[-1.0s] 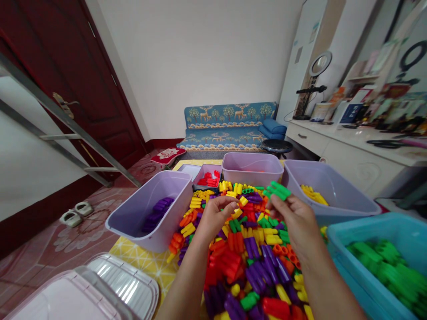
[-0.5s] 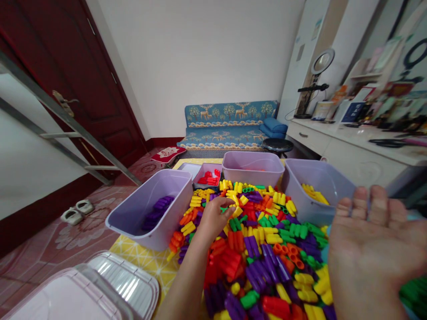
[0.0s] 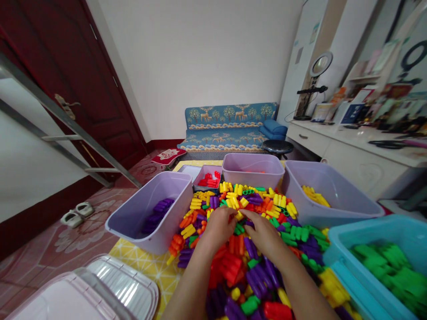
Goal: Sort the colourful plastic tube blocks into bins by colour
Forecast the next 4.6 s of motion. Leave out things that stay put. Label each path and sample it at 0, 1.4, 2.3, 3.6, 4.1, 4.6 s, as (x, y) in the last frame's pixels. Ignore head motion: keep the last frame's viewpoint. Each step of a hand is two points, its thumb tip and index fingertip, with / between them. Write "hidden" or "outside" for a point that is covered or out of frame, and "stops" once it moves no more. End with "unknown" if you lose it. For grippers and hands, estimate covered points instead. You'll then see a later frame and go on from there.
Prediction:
green tube block: hidden hidden (233, 213) (235, 205) (285, 196) hidden
left hand: (236, 219)/(239, 215) (236, 221)/(237, 194) (238, 215)/(238, 201) (197, 194)/(226, 181) (200, 196)/(233, 183) (211, 192)/(234, 189)
right hand: (247, 225)/(240, 211) (288, 195)/(289, 192) (245, 226)/(241, 212) (243, 210)/(246, 195) (279, 199)/(284, 196) (426, 217)/(401, 194)

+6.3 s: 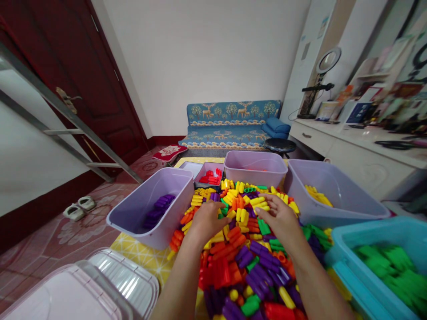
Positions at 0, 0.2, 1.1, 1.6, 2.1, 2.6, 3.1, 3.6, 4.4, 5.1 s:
yellow tube block: (260, 204) (288, 193) hidden hidden hidden hidden hidden hidden hidden hidden
green tube block: hidden hidden (229, 206) (243, 212) (245, 211) (247, 209) (257, 204) (398, 217) hidden hidden
left hand: (230, 218)/(227, 208) (230, 219)/(227, 207) (228, 219)/(223, 199) (238, 220)/(241, 200) (232, 197)/(233, 189) (233, 193)/(234, 188) (244, 219)/(244, 208) (247, 231)/(249, 219) (220, 229)/(223, 224) (243, 220)/(244, 203)
right hand: (256, 208)/(258, 198) (287, 195)/(293, 189) (242, 227)/(243, 206) (244, 225)/(241, 201) (242, 219)/(239, 208) (243, 214)/(245, 209) (252, 209)/(255, 203) (399, 216)/(367, 194) (259, 221)/(253, 207) (245, 212)/(242, 207)

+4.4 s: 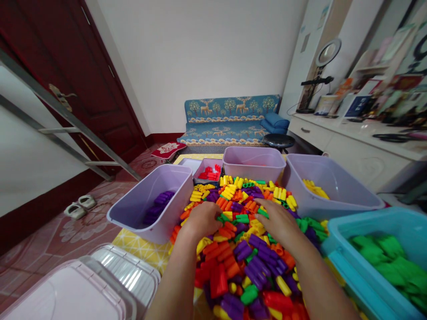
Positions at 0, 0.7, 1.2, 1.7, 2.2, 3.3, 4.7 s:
orange tube block: hidden (239, 204) (248, 202) (247, 203) (248, 201) (251, 164) hidden
left hand: (220, 223)/(223, 218) (241, 214)/(243, 198) (223, 205)/(224, 204) unknown
right hand: (257, 215)/(252, 201) (244, 206)/(241, 201) (250, 205)/(252, 202) (249, 206)/(248, 202) (250, 203)/(250, 200) (260, 208)/(260, 205) (244, 206)/(241, 195)

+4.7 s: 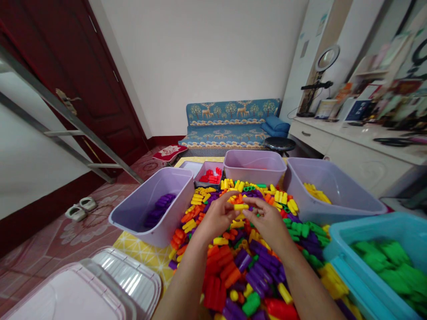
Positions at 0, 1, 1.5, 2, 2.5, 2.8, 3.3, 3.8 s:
yellow tube block: (241, 206) (312, 184) hidden hidden hidden hidden hidden hidden
purple tube block: hidden hidden hidden hidden hidden (237, 212) (236, 210) (227, 206)
left hand: (241, 213)/(241, 195) (219, 207)/(221, 198) (214, 212)/(215, 200) (220, 216)/(224, 204) (224, 216)/(233, 209) (238, 216)/(247, 211) (231, 216)/(241, 202) (231, 204)/(235, 203)
right hand: (244, 210)/(242, 199) (297, 190)/(294, 187) (243, 227)/(239, 210) (241, 226)/(237, 214) (243, 224)/(238, 212) (243, 222)/(237, 210) (245, 219)/(243, 210) (246, 225)/(234, 220)

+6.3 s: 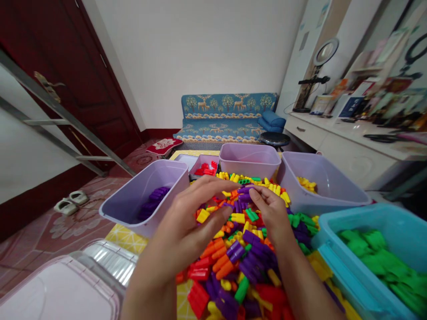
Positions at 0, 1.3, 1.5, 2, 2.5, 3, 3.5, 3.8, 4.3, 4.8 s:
left hand: (222, 239)/(224, 212) (210, 181)/(210, 175) (231, 203)/(226, 185) (230, 213)/(233, 196) (224, 209)/(230, 194) (232, 205)/(234, 196) (230, 202)/(236, 193) (232, 205)/(237, 194) (221, 198)/(224, 183) (227, 196)/(224, 183)
right hand: (250, 189)/(246, 188) (244, 205)/(244, 195) (254, 205)/(260, 191) (240, 216)/(243, 200) (239, 216)/(238, 201) (239, 215)/(239, 210) (236, 208)/(239, 196) (237, 205)/(236, 194) (235, 209)/(235, 198) (237, 206)/(235, 201)

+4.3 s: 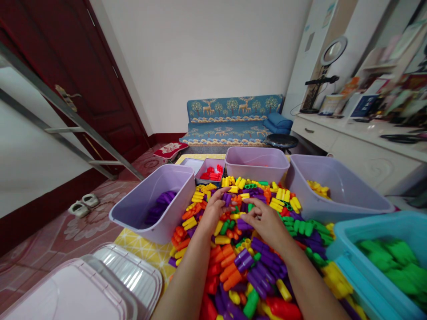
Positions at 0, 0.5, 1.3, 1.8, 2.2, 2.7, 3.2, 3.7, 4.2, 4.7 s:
purple tube blocks: hidden (229, 199) (238, 202) (239, 205) (241, 202) (236, 202) (180, 180) (172, 187) (176, 190) (180, 192)
left hand: (227, 203)/(231, 188) (234, 201)/(230, 188) (243, 206)/(242, 195) (240, 206)/(240, 199) (240, 207)/(240, 196) (243, 205)/(240, 203) (183, 179)/(187, 183) (173, 184)/(175, 185) (174, 185)/(176, 185) (178, 185)/(181, 185)
right hand: (242, 214)/(242, 203) (245, 211)/(242, 207) (246, 207)/(242, 202) (245, 211)/(240, 198) (250, 202)/(251, 196) (246, 205)/(246, 195) (256, 197)/(254, 191) stops

